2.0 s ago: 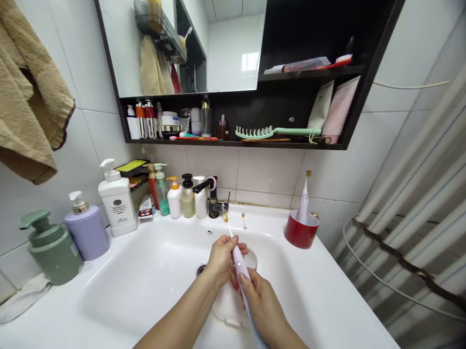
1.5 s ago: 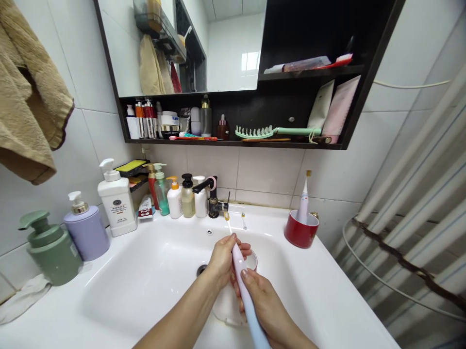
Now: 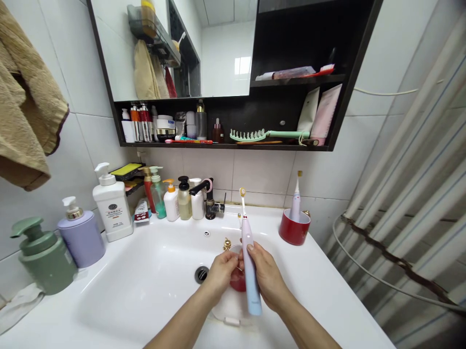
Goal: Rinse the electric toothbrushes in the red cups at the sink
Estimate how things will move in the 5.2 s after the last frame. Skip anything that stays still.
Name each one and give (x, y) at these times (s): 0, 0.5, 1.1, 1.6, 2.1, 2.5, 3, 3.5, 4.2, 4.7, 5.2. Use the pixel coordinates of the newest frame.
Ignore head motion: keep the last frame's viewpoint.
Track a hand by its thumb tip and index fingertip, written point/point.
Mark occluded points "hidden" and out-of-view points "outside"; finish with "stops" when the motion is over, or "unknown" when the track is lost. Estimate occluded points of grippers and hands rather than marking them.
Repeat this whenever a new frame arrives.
pink and blue electric toothbrush: (250, 267) (247, 267) (247, 264) (249, 263) (249, 263) (248, 232) (247, 240) (266, 201) (262, 200) stops
red cup with gold handle: (237, 273) (236, 273) (236, 273) (238, 273) (238, 273) (242, 272) (252, 268) (272, 219) (264, 219) stops
white brush head with yellow bristles: (242, 201) (242, 201) (243, 201) (247, 199) (246, 198) (265, 187) (245, 206) (266, 175) (261, 175) stops
left hand: (241, 257)/(241, 262) (241, 256)/(240, 264) (242, 257)/(243, 263) (242, 258)/(241, 262) (241, 258)/(241, 264) (231, 269)/(237, 265) (246, 267)/(249, 265) (268, 217)/(269, 218) (277, 208)/(248, 179) (235, 207)/(255, 239) (240, 246)/(242, 261)
right hand: (249, 244)/(241, 252) (248, 248)/(238, 249) (248, 248)/(238, 247) (249, 246)/(241, 248) (249, 247)/(241, 249) (250, 226)/(247, 223) (248, 235)/(243, 237) (276, 216)/(275, 211) (281, 210)/(294, 184) (278, 214)/(273, 241) (293, 229)/(296, 235)

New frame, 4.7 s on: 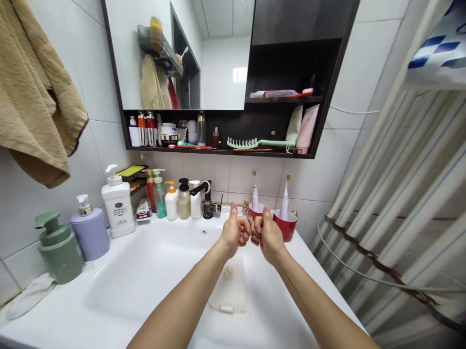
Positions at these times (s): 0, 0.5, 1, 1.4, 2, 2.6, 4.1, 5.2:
Hello Kitty electric toothbrush: (285, 207) (285, 212) (239, 236) (222, 228) (244, 282) (246, 277) (243, 279) (228, 260)
red cup with gold handle: (285, 226) (281, 231) (240, 269) (230, 262) (231, 255) stops
white brush head with yellow bristles: (288, 183) (289, 186) (239, 208) (214, 190) (250, 228) (259, 226) (258, 227) (227, 220)
left hand: (231, 204)/(246, 230) (235, 239)/(236, 251) (245, 239)/(240, 229) (219, 216)/(217, 210) (243, 250)/(250, 259) (245, 252)/(256, 270) (242, 251)/(252, 271) (221, 237)/(232, 249)
right hand: (265, 209)/(262, 231) (280, 226)/(283, 230) (241, 265)/(239, 269) (230, 263)/(230, 271) (251, 236)/(242, 238) (256, 233)/(252, 238) (256, 233)/(250, 236) (230, 216)/(232, 214)

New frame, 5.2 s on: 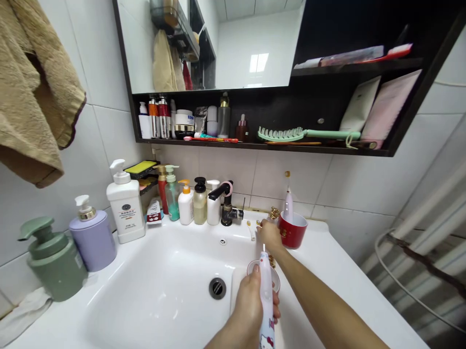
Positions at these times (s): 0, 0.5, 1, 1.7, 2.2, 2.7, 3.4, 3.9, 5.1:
Hello Kitty electric toothbrush: (267, 301) (294, 336) outside outside outside outside (271, 327) (273, 326) (281, 321)
white brush head with round tip: (259, 226) (309, 254) (317, 260) (315, 260) (314, 259) (310, 254) (235, 235) (236, 235) (244, 232)
left hand: (253, 264)/(271, 284) (280, 289)/(303, 325) (293, 303)/(312, 334) (289, 298)/(313, 333) (298, 305)/(309, 330) (292, 295)/(308, 322) (245, 251)/(247, 255) (246, 253)/(249, 253) (255, 247)/(257, 253)
right hand: (256, 226)/(257, 224) (299, 256)/(294, 262) (313, 265)/(316, 282) (309, 269)/(307, 288) (306, 269)/(304, 289) (307, 271)/(297, 294) (262, 307)/(252, 307) (265, 309)/(252, 297) (276, 309)/(265, 289)

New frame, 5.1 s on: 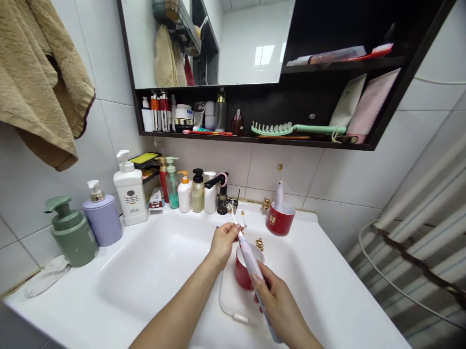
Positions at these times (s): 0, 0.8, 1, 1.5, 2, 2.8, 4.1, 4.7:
Hello Kitty electric toothbrush: (257, 283) (253, 293) (255, 293) (257, 292) (259, 290) (256, 295) (310, 232) (319, 210)
red cup with gold handle: (247, 267) (247, 267) (247, 267) (247, 267) (247, 267) (247, 267) (305, 266) (315, 238)
white brush head with round tip: (232, 214) (236, 216) (236, 214) (236, 212) (236, 211) (240, 215) (318, 195) (323, 182)
left hand: (241, 226)/(243, 232) (243, 227)/(246, 232) (243, 226)/(244, 231) (243, 226)/(246, 230) (243, 224)/(249, 231) (245, 229)/(251, 233) (308, 272)/(309, 270) (320, 235)/(324, 235)
right hand: (253, 274)/(248, 262) (251, 273)/(243, 288) (255, 272)/(241, 273) (256, 276)/(244, 278) (258, 277)/(242, 280) (250, 276)/(246, 287) (304, 231)/(303, 244) (315, 213)/(314, 212)

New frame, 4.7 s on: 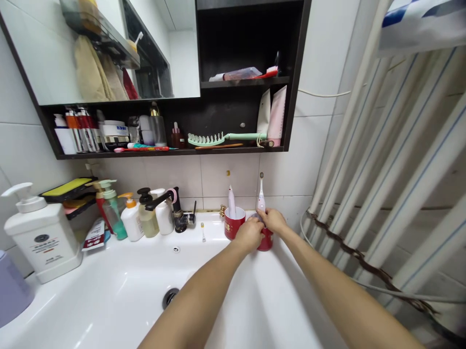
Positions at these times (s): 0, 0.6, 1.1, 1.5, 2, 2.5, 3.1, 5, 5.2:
pink and blue electric toothbrush: (232, 205) (233, 211) (212, 262) (207, 264) (216, 320) (204, 317) (202, 311) (211, 294) (206, 303)
red cup with gold handle: (234, 223) (233, 235) (210, 300) (206, 305) (198, 295) stops
white brush head with yellow bristles: (229, 179) (234, 183) (213, 220) (203, 219) (198, 231) (191, 242) (184, 239) (212, 229) (212, 229)
left hand: (262, 234)/(266, 233) (230, 229)/(232, 224) (204, 305)/(210, 302) (202, 307)/(209, 301) (188, 258)/(199, 258) (187, 259)/(193, 265) (181, 256)/(185, 261) unknown
right hand: (259, 213)/(259, 211) (232, 221)/(233, 212) (206, 264)/(206, 259) (199, 257)/(199, 259) (205, 286)/(192, 307) (184, 308)/(184, 321) (182, 309)/(181, 308) (201, 291)/(198, 291) (198, 296)/(194, 304)

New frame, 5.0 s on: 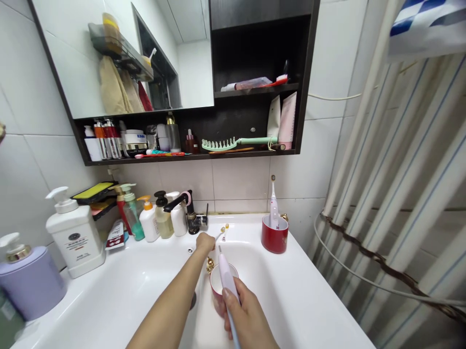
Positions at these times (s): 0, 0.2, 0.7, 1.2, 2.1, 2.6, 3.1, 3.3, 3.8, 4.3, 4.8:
pink and blue electric toothbrush: (229, 293) (224, 304) (220, 316) (221, 318) (222, 315) (222, 314) (219, 317) (233, 313) (247, 320) (230, 294) (223, 266)
white brush head with yellow bristles: hidden (211, 230) (204, 244) (204, 242) (208, 244) (204, 242) (208, 240) (227, 228) (262, 234) (245, 221) (227, 219)
right hand: (222, 288)/(219, 288) (220, 292)/(216, 300) (213, 301)/(212, 307) (214, 303)/(212, 308) (216, 298)/(215, 308) (215, 296)/(214, 306) (216, 292)/(215, 311) (232, 276)/(223, 285) (259, 254)/(251, 254) (240, 251)/(232, 258) (224, 243)/(220, 246)

